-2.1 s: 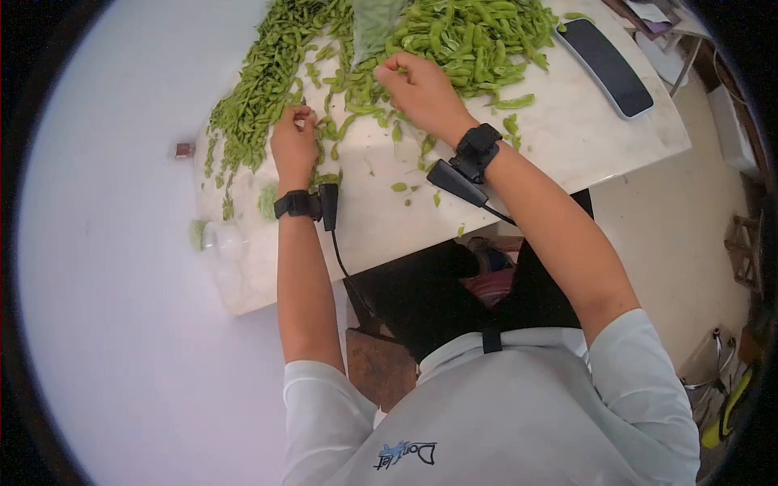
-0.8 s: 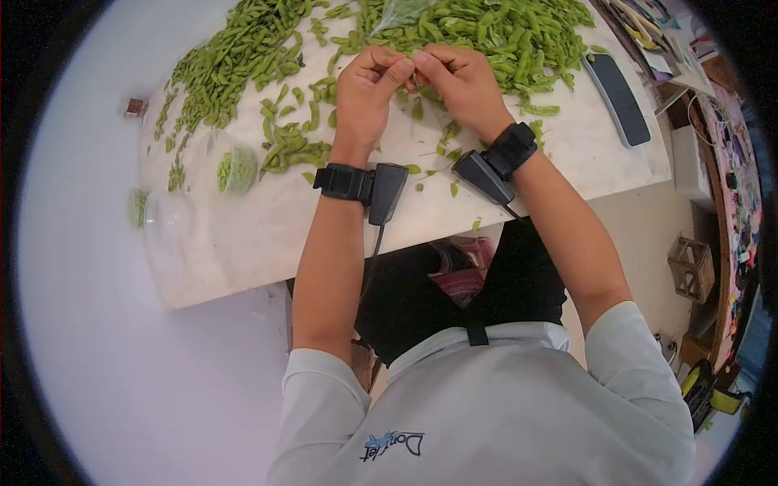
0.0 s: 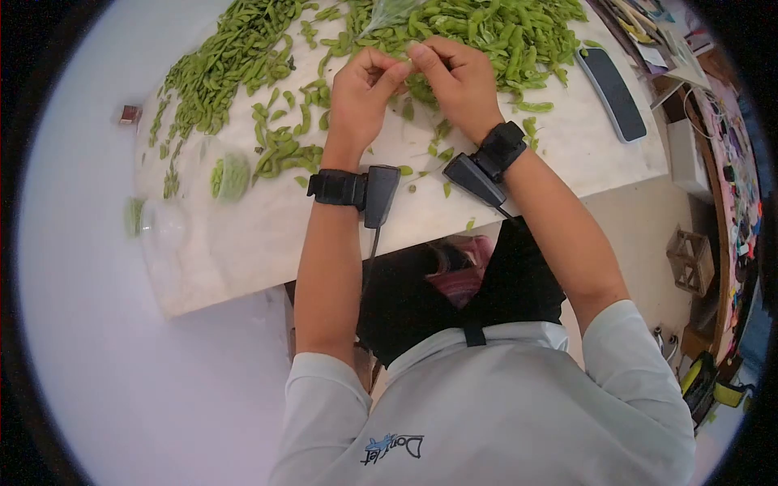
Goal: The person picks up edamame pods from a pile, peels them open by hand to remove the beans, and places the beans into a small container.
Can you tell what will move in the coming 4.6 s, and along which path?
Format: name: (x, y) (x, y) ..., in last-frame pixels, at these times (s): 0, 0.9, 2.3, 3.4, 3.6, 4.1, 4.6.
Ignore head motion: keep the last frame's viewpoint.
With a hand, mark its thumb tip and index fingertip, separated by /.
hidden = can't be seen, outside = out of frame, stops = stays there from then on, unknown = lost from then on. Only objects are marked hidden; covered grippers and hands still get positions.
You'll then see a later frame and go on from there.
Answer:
green edamame pod: (408, 63) (396, 59) (401, 64) (430, 28) (445, 20) hidden hidden
left hand: (407, 66)/(399, 71) (385, 61)/(393, 57) (402, 77)/(396, 56) (341, 55)/(335, 44) (281, 76)/(270, 63) (231, 132)/(227, 115) (276, 92)/(274, 83)
right hand: (414, 52)/(415, 59) (399, 60)/(399, 74) (406, 58)/(418, 78) (432, 34)/(444, 60) (443, 31)/(447, 66) (409, 52)/(402, 50) (394, 96)/(365, 50)

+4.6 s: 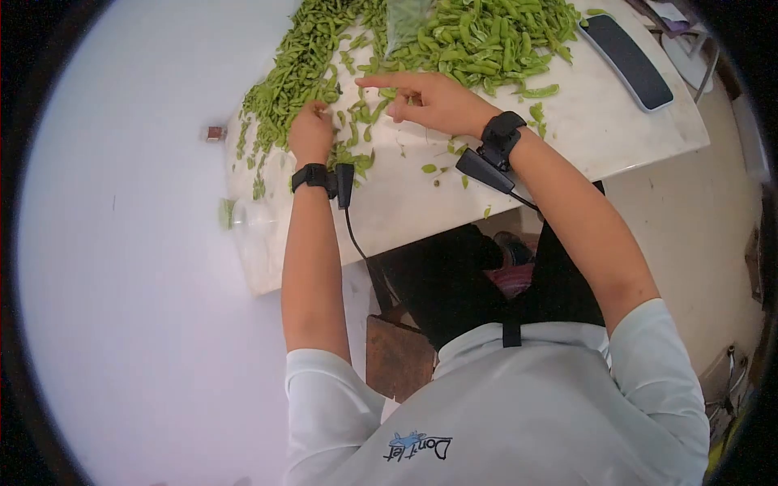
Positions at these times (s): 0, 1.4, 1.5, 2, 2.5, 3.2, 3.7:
green edamame pod: (326, 111) (394, 87) (392, 87) (392, 81) hidden hidden hidden
green edamame pod: hidden hidden hidden hidden hidden (365, 109) (377, 77)
left hand: (326, 114)/(324, 107) (390, 91)/(392, 89) (384, 89)/(387, 89) (368, 89)/(384, 101) (388, 132)/(386, 115) (371, 113)/(362, 104) (377, 91)/(379, 74)
right hand: (391, 110)/(360, 81) (392, 87)/(404, 93) (393, 90)/(406, 95) (392, 86)/(400, 93) (396, 80)/(403, 84) (398, 77)/(404, 81) (392, 88)/(402, 96)

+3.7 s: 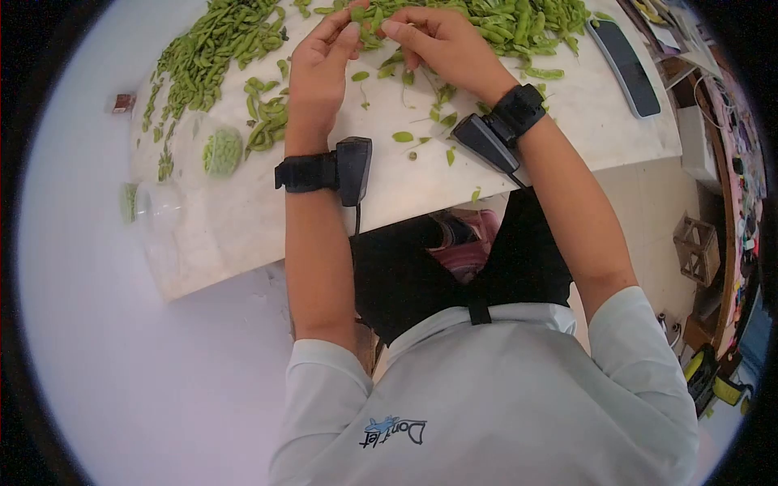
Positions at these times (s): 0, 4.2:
left hand: (357, 32)/(360, 13) (348, 27)/(365, 37)
right hand: (388, 29)/(393, 42) (377, 52)/(373, 58)

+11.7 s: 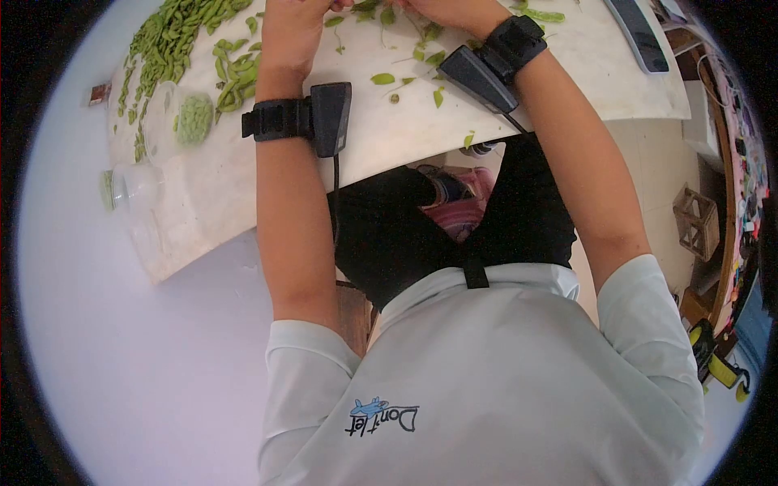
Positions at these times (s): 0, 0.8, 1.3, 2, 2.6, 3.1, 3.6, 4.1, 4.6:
green edamame pod: hidden hidden hidden hidden hidden hidden (261, 28) outside hidden
left hand: outside outside outside outside outside (151, 110)/(145, 105) (270, 32)/(261, 25) outside/(324, 2) outside

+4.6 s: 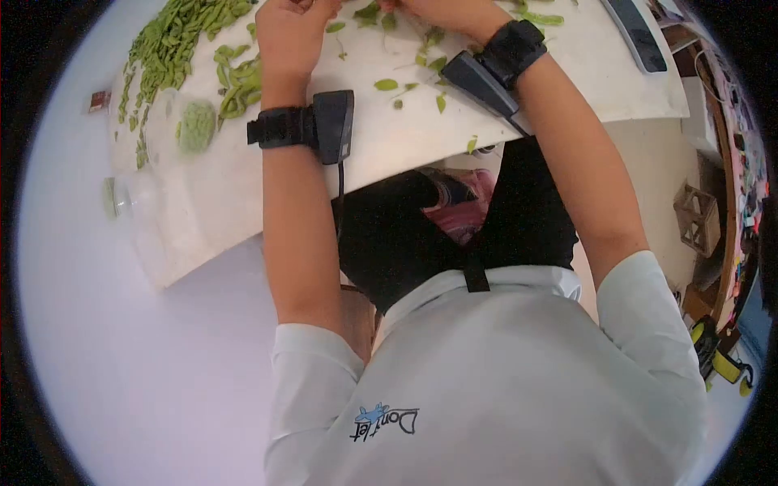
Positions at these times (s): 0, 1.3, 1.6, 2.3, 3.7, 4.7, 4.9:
right hand: outside outside outside outside/(366, 6) outside/(368, 3) outside outside

